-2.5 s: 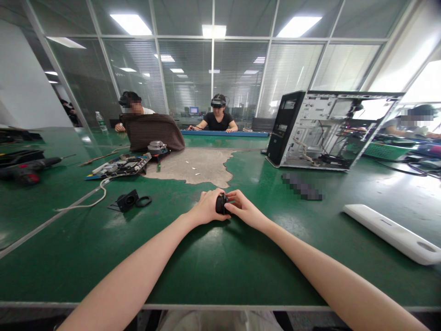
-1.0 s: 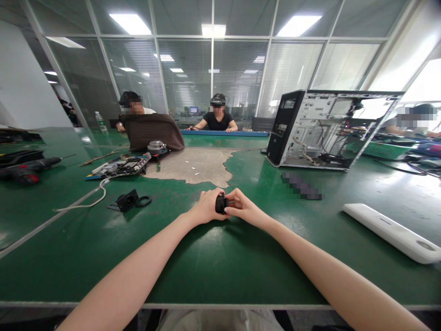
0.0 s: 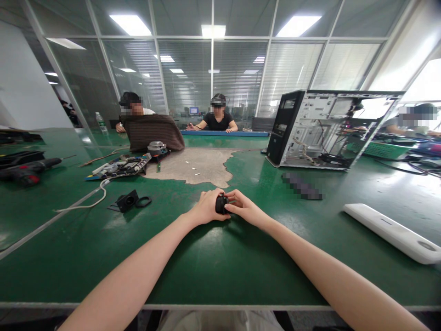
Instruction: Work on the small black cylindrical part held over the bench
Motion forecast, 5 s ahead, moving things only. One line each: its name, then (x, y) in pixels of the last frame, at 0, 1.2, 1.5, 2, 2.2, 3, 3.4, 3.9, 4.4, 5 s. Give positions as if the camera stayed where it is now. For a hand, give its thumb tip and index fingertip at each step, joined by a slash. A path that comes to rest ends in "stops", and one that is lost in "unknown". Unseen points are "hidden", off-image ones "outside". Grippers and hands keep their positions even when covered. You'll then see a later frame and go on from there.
right hand: (227, 208)/(226, 199) (231, 204)/(233, 196) (227, 201)/(228, 198) (226, 206)/(227, 201) (228, 202)/(227, 201) (226, 199)/(226, 198) (228, 203)/(227, 200) (226, 206)/(226, 201) stops

